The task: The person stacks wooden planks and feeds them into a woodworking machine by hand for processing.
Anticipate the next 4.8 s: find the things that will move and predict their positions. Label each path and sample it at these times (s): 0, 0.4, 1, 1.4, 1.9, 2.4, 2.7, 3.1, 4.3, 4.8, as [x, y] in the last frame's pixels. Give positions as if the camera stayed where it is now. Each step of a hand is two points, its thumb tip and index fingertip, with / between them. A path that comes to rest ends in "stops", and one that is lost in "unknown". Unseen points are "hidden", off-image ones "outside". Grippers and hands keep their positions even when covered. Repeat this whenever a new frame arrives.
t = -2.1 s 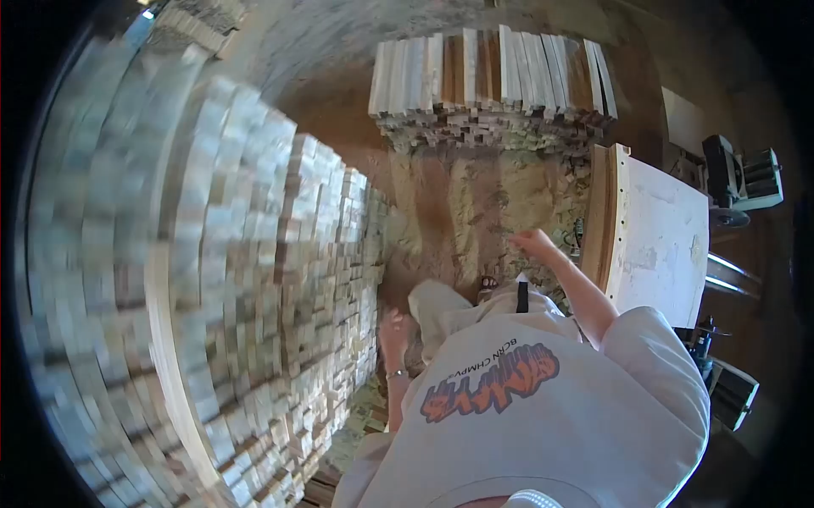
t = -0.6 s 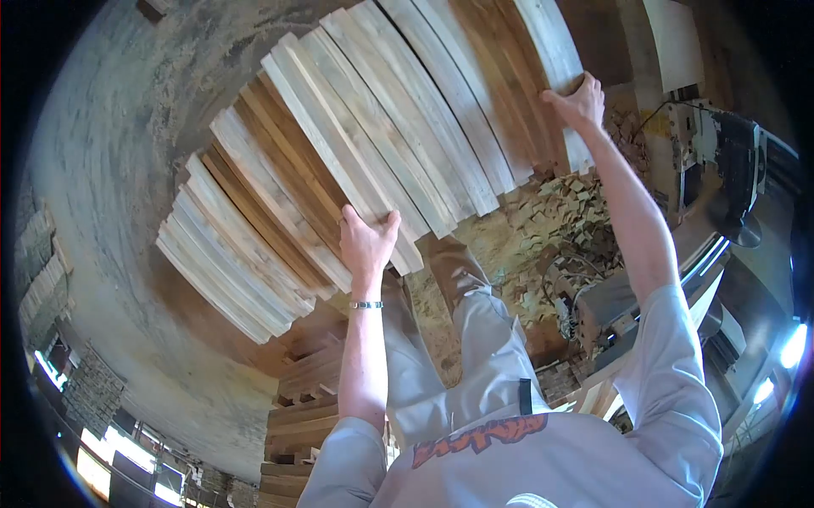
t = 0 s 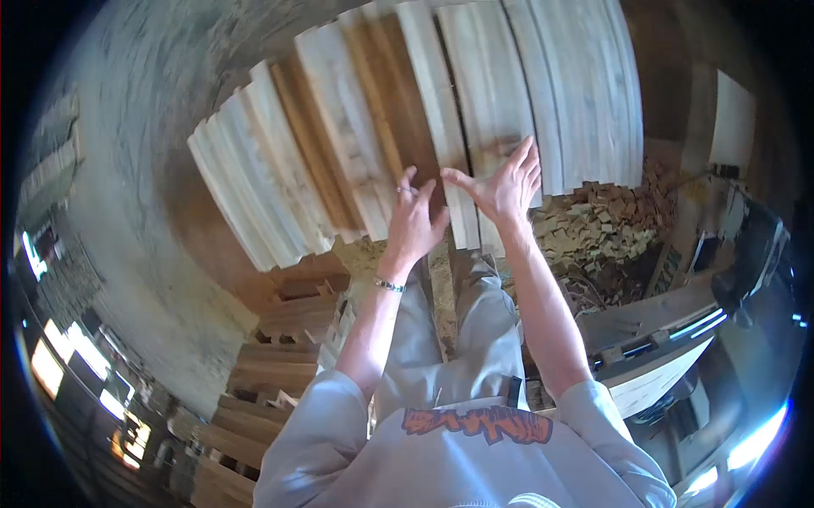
bundle of pale wooden planks: [477, 112] [482, 113] [485, 107] [479, 123] [490, 136] [578, 362] [639, 446] [629, 410] [637, 415] [637, 415]
bundle of pale and brown wooden planks: [352, 127] [352, 127] [348, 135] [339, 159] [330, 205] [323, 330] [448, 372] [599, 422] [599, 423] [601, 408]
left hand: [447, 212]/[430, 181] [421, 234]/[391, 191] [386, 149]/[314, 136] [373, 194]/[306, 168] [340, 249]/[306, 201] [308, 412]/[298, 324] [392, 481]/[402, 385] outside/[540, 447] [663, 405]/[667, 401] [628, 391]/[628, 373]
right hand: [450, 174]/[537, 137] [450, 163]/[526, 126] [456, 163]/[535, 136] [459, 175]/[534, 137] [496, 184]/[549, 141] [570, 436]/[579, 368] [598, 499]/[639, 453] [603, 434]/[645, 422] [566, 445]/[557, 437] [568, 446]/[564, 437]

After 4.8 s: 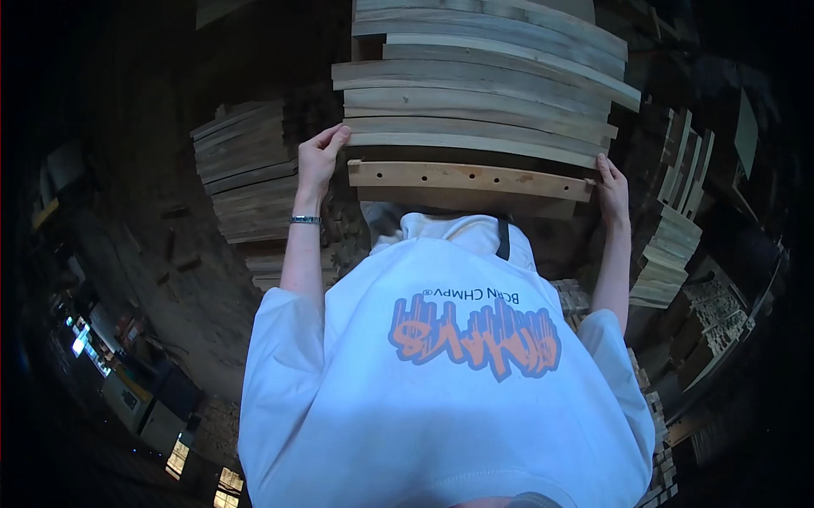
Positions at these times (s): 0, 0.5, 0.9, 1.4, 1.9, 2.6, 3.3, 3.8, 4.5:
left hand: [347, 131]/[344, 126] [343, 143]/[350, 130] [332, 119]/[342, 116] [336, 122]/[341, 115] [319, 99]/[328, 95] [337, 104]/[341, 98] [328, 66]/[340, 67] [331, 71]/[340, 69] [337, 57]/[344, 56]
right hand: [602, 155]/[588, 155] [600, 181]/[591, 170] [610, 163]/[593, 151] [597, 151]/[588, 145] [603, 133]/[588, 133] [599, 130]/[592, 129] [619, 95]/[606, 92] [600, 102]/[592, 103] [601, 106]/[588, 104]

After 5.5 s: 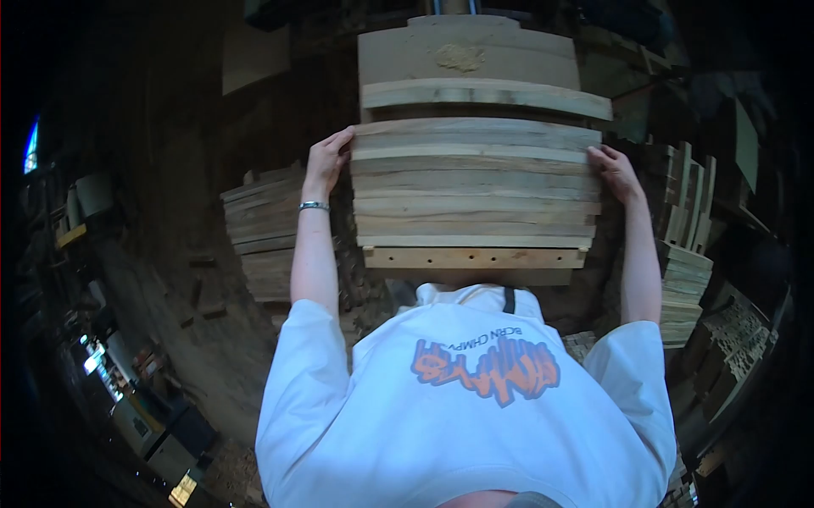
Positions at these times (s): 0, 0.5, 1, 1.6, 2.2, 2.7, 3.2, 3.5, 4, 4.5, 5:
bundle of pale wooden planks: [478, 117] [478, 120] [474, 123] [474, 122] [479, 115] [474, 67] outside outside outside outside outside
bundle of pale and brown wooden planks: [474, 208] [474, 208] [474, 208] [474, 208] [476, 202] [481, 134] [488, 22] outside outside outside outside
sliding saw table with wooden fence: [471, 150] [471, 150] [471, 150] [471, 150] [474, 157] [477, 96] [482, 7] outside outside outside outside
left hand: [346, 130]/[353, 128] [351, 127]/[360, 125] [349, 112]/[353, 113] [349, 124]/[357, 122] [496, 135]/[491, 105] [497, 59]/[484, 35] outside unknown
right hand: [590, 148]/[587, 145] [589, 149]/[584, 146] [589, 113]/[586, 111] [590, 137]/[586, 134] [460, 247]/[482, 221] [463, 177]/[482, 154] [454, 39]/[472, 20] [449, 15]/outside outside outside outside

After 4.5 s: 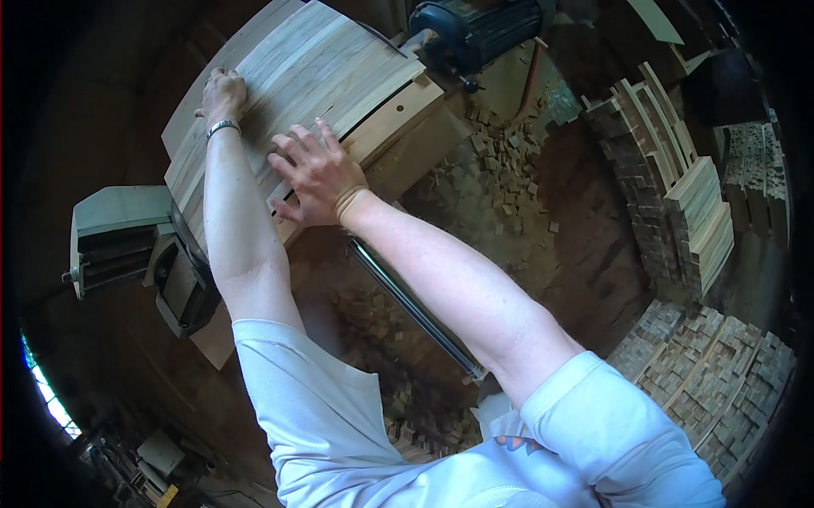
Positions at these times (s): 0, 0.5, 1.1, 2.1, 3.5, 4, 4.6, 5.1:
bundle of pale wooden planks: [265, 79] [254, 83] [332, 198] [463, 368] [457, 343] [666, 312] [723, 219] [710, 200]
bundle of pale and brown wooden planks: [308, 119] [297, 111] [397, 278] [523, 412] [605, 463] [704, 393] [738, 322] [722, 278]
sliding saw table with wooden fence: [299, 108] [288, 103] [366, 229] [490, 342] stops
left hand: [228, 70]/[218, 69] [227, 62]/[215, 62] [323, 167]/[304, 164] [489, 356]/[457, 337] [459, 384]/[438, 316] [689, 344]/[676, 288] [728, 226]/[715, 201] [706, 220]/[712, 191]
right hand: [274, 201]/[275, 154] [257, 179]/[261, 123] [404, 344]/[402, 288] [523, 346]/[557, 272] [614, 484]/[609, 432] [705, 427]/[704, 383] [749, 342]/[737, 323] [731, 281]/[719, 275]

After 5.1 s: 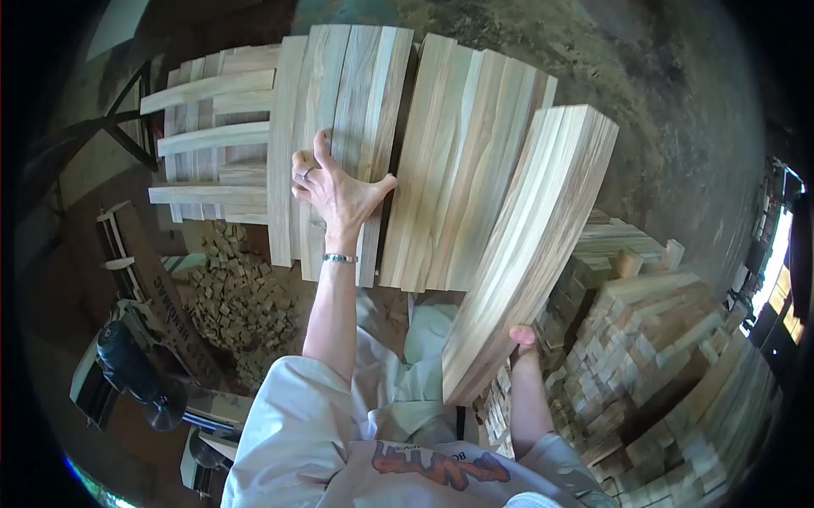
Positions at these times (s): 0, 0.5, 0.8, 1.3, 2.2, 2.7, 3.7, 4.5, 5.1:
bundle of pale wooden planks: [338, 150] [332, 149] [370, 171] stops
bundle of pale and brown wooden planks: [528, 248] [499, 197] [448, 168] [254, 165] [293, 148] [307, 159] [302, 158] [296, 163] [273, 165]
left hand: [382, 180]/[319, 134] [382, 167]/[322, 124] [423, 264]/[380, 189] [253, 216]/[212, 175] [251, 165]/[248, 159] [252, 261]/[262, 253] [262, 253]/[279, 226] [269, 271]/[287, 247] [288, 268]/[286, 259]
right hand: [494, 327]/[507, 254] [483, 282]/[490, 225] [420, 276]/[417, 200] [452, 129]/[513, 105] [500, 173]/[519, 183] [390, 3]/outside [276, 13]/[305, 36] [289, 9]/[334, 9] [279, 16]/[311, 12]

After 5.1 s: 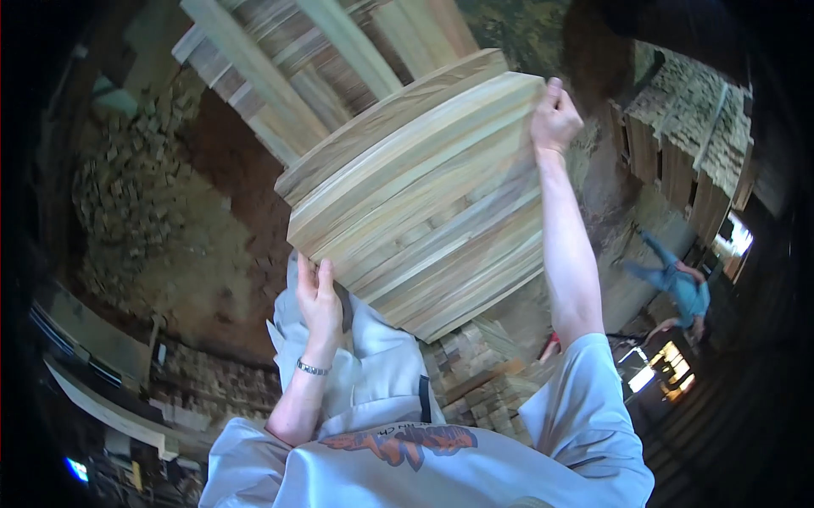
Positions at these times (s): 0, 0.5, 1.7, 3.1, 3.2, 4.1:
bundle of pale and brown wooden planks: [401, 152] [439, 174] hidden hidden hidden hidden
left hand: [327, 259]/[311, 237] [311, 337]/[301, 308] [263, 455]/[263, 449] [198, 415]/[214, 417] [203, 418]/[221, 422] [210, 416]/[221, 427]
right hand: [553, 81]/[550, 93] [363, 306]/[407, 266] [248, 502]/[248, 493] [194, 409]/[175, 402] [199, 405]/[180, 402] [196, 412]/[178, 410]

